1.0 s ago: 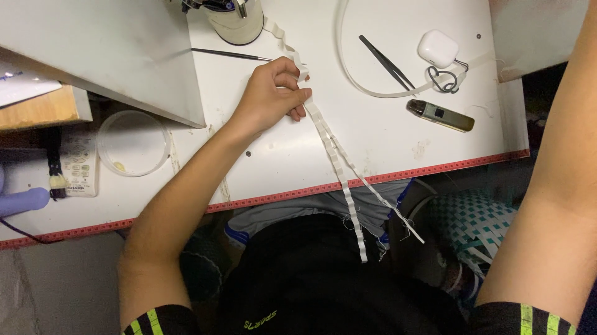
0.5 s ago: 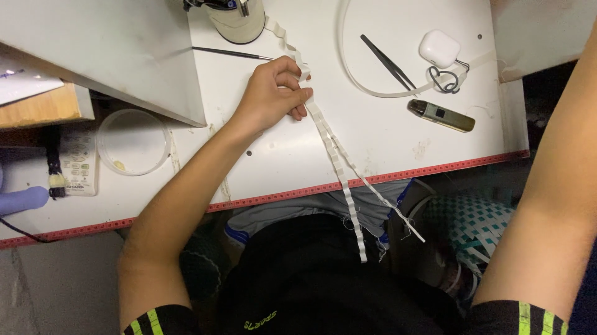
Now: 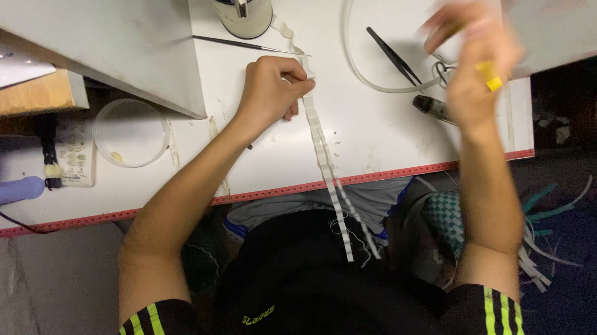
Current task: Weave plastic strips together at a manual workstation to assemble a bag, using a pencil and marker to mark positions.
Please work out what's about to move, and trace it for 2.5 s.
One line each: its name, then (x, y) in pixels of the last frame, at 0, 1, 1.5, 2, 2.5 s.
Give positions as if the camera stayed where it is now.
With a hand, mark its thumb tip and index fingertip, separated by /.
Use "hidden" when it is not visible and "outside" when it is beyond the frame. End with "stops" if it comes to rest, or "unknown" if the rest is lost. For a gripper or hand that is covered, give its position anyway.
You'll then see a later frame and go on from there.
white plastic strips: (315, 128) (327, 131) (332, 133) stops
yellow pencil-like tool: (486, 72) (349, 121) stops
right hand: (482, 25)/(448, 34) (346, 113)/(329, 120) (350, 116)/(335, 123) stops

